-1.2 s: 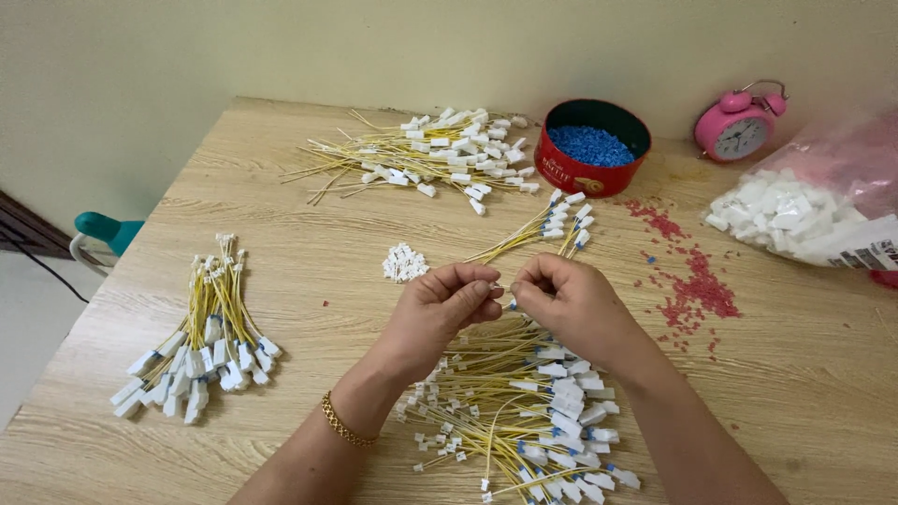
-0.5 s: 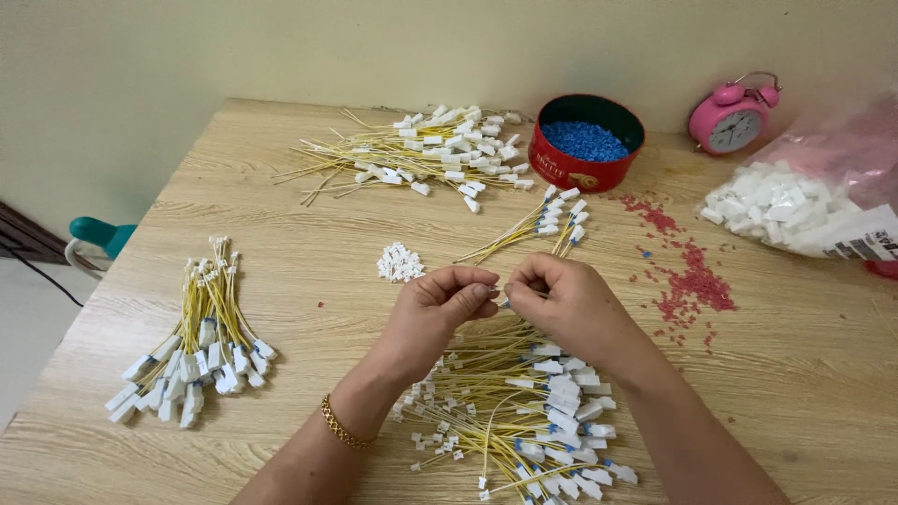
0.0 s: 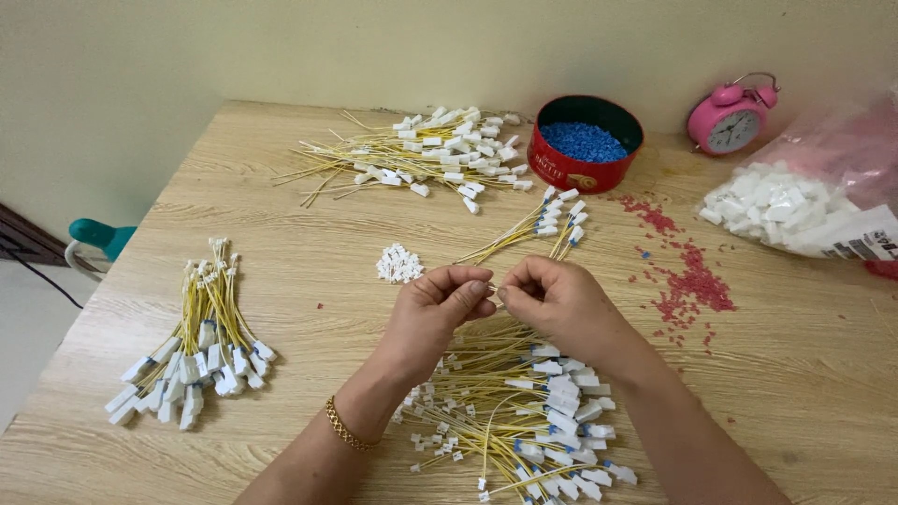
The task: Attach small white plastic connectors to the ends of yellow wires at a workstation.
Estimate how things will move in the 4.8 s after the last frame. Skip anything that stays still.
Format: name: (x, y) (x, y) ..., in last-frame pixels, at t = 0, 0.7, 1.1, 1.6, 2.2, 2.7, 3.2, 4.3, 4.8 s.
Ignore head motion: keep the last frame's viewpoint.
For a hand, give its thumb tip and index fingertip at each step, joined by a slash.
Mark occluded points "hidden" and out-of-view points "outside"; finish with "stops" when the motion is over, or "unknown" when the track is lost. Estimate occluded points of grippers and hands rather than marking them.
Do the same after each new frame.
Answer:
yellow wire with white and blue plug: (498, 295) (496, 293) (498, 287) (498, 287) (493, 319) hidden hidden (456, 324) (456, 324)
yellow wire with white and blue plug: hidden hidden hidden hidden (558, 263) (555, 255) (561, 256) (486, 273) (488, 275)
left hand: (479, 286)/(489, 277) (486, 291)/(496, 284) (478, 286)/(490, 276) (483, 287)/(493, 282) (449, 342)/(449, 331) (528, 282)/(521, 252) (534, 263)/(536, 263) (472, 281)/(483, 272) (473, 279)/(479, 277)
right hand: (505, 293)/(507, 297) (502, 290)/(503, 295) (508, 287)/(504, 290) (501, 292)/(501, 303) (584, 249)/(575, 239) (589, 257)/(587, 243) (589, 265)/(582, 256) (503, 275)/(506, 276) (499, 282)/(500, 284)

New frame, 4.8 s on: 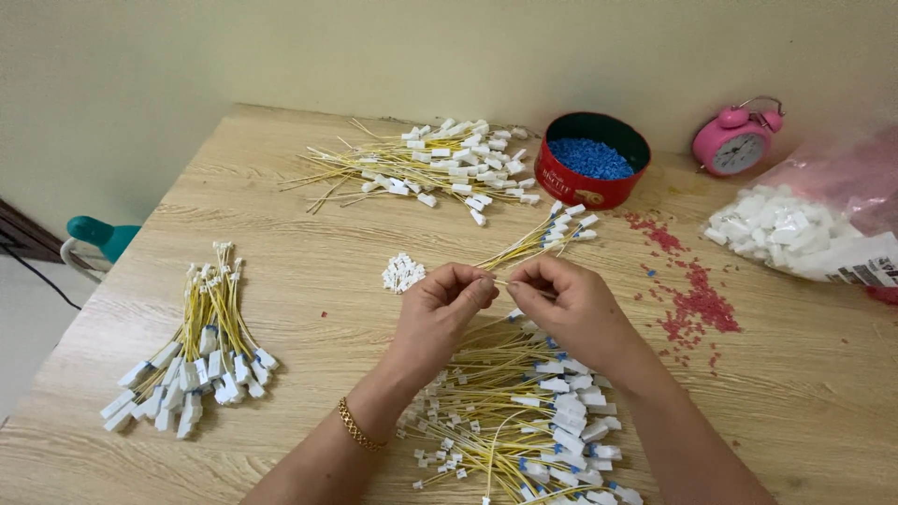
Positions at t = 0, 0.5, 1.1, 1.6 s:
left hand: (487, 285)/(492, 284) (487, 284)/(494, 281) (423, 241)/(429, 235) (418, 282)/(416, 279)

